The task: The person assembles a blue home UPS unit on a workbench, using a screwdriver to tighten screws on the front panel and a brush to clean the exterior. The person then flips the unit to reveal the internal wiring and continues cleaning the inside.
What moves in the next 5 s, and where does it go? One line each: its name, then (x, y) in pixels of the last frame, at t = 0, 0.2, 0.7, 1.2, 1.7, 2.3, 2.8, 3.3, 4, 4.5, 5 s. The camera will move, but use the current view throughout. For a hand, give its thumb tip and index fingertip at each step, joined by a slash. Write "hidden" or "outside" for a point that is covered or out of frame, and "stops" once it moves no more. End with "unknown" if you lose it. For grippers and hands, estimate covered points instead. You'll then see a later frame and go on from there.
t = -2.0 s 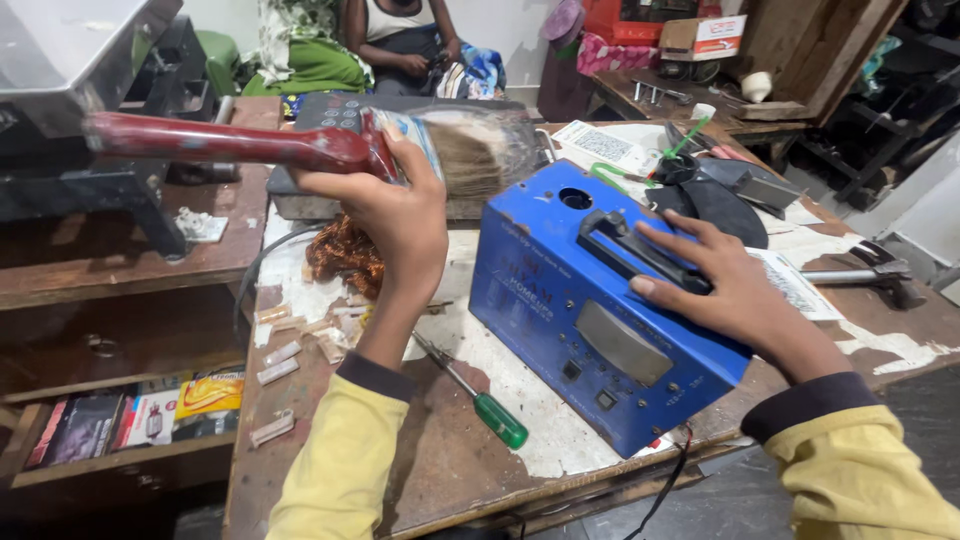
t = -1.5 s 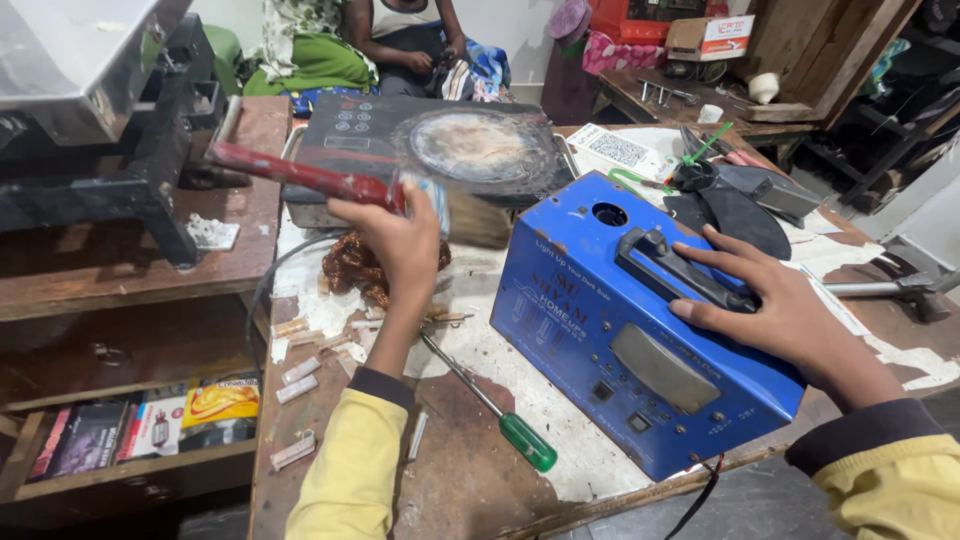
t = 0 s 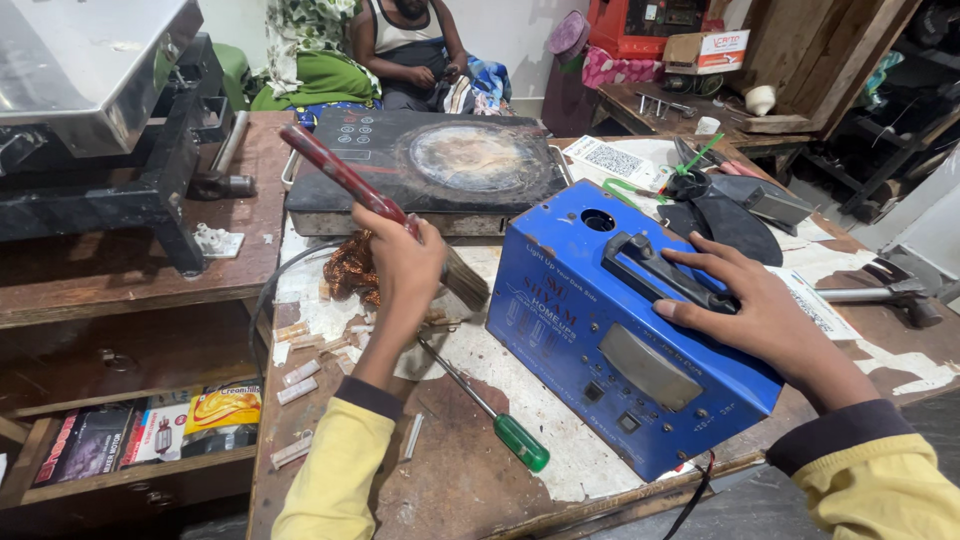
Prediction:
red-handled paintbrush: (398, 222) (397, 260) (406, 257) (429, 257) stops
blue metal home UPS unit: (630, 327) (632, 328) (634, 327) (622, 309) (637, 318) (632, 313) (602, 295) (596, 291) (603, 297) (606, 312) (609, 310)
left hand: (421, 229)/(365, 205) (414, 245)/(372, 227) (442, 249)/(396, 220) (736, 411)/(689, 299) (696, 442)/(692, 304) (612, 401)/(645, 295) (555, 349)/(594, 283) (647, 329)/(655, 262) (556, 302)/(567, 256) (541, 278)/(540, 237) (569, 437)/(500, 318)
right hand: (666, 312)/(669, 255) (671, 308)/(677, 257) (665, 305)/(692, 260) (667, 302)/(693, 260) (670, 304)/(689, 269) (703, 411)/(695, 368) (605, 456)/(631, 393) (620, 404)/(637, 371) (640, 367)/(652, 351) (662, 361)/(684, 345) (676, 373)/(693, 366)

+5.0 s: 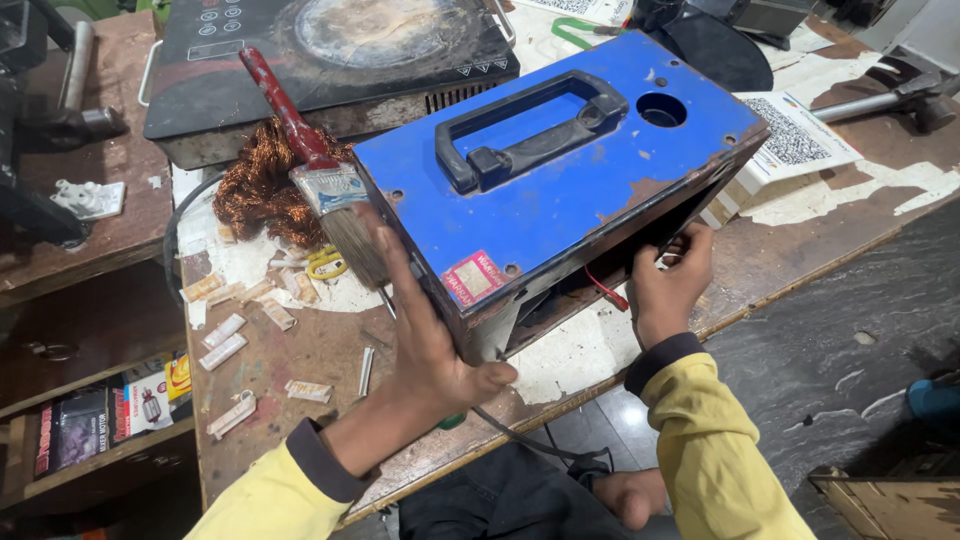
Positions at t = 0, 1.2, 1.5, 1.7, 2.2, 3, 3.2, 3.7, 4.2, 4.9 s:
red-handled paintbrush: (319, 168) (319, 168) (319, 168) (319, 168) (322, 165) (325, 166) (325, 167) (328, 187) (108, 52) (525, 112)
blue metal home UPS unit: (555, 187) (553, 116) (555, 116) (550, 106) (548, 112) (541, 113) (540, 113) (545, 115) (548, 121) (547, 129)
left hand: (504, 365)/(384, 233) (408, 64)/(372, 62) (408, 83)/(367, 80) (380, 111)/(325, 118) (380, 218)/(266, 168) (369, 198)/(265, 162) (357, 197)/(229, 146) (342, 200)/(233, 124) (241, 105)/(8, 97) (573, 153)/(489, 79)
right hand: (651, 243)/(669, 232) (667, 198)/(685, 145) (668, 196)/(686, 144) (669, 184)/(686, 135) (669, 192)/(690, 140) (666, 192)/(686, 137) (666, 193)/(687, 137) (667, 192)/(687, 138) (668, 201)/(686, 151) (668, 205)/(695, 153)

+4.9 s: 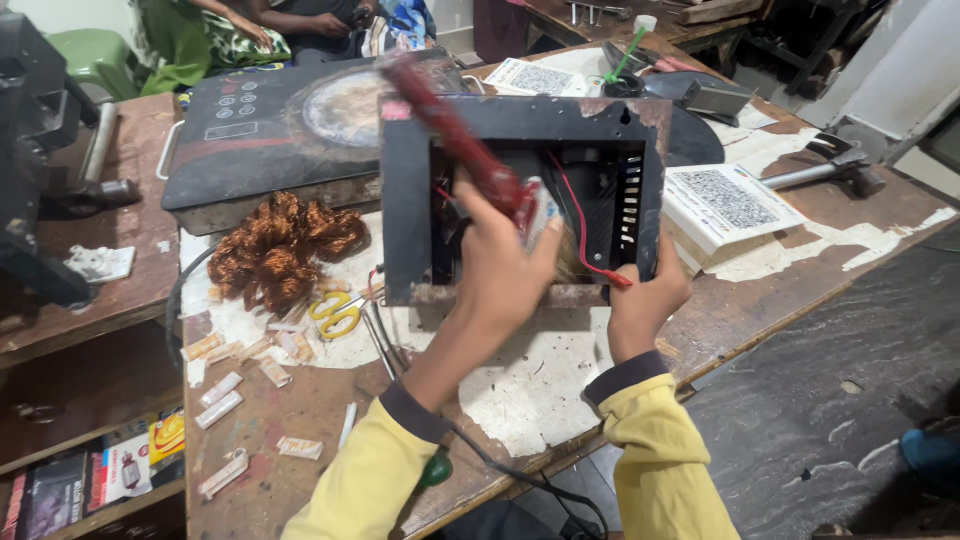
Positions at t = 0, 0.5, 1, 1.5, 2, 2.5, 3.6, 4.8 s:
red-handled paintbrush: (502, 192) (483, 195) (460, 181) (512, 219) (290, 225) (157, 175) (175, 192) (385, 215)
blue metal home UPS unit: (525, 201) (524, 197) (523, 194) (528, 201) (524, 199) (527, 180) stops
left hand: (546, 224)/(471, 165) (524, 202)/(465, 135) (519, 211)/(448, 154) (535, 260)/(515, 162) (441, 169)/(368, 133) (320, 149)/(237, 127) (299, 164)/(199, 136) (472, 173)/(360, 143)
right hand: (634, 266)/(653, 221) (634, 259)/(649, 218) (634, 255)/(650, 214) (637, 262)/(652, 218) (639, 256)/(651, 214) (634, 239)/(645, 202) (635, 234)/(645, 193) (632, 242)/(643, 200)

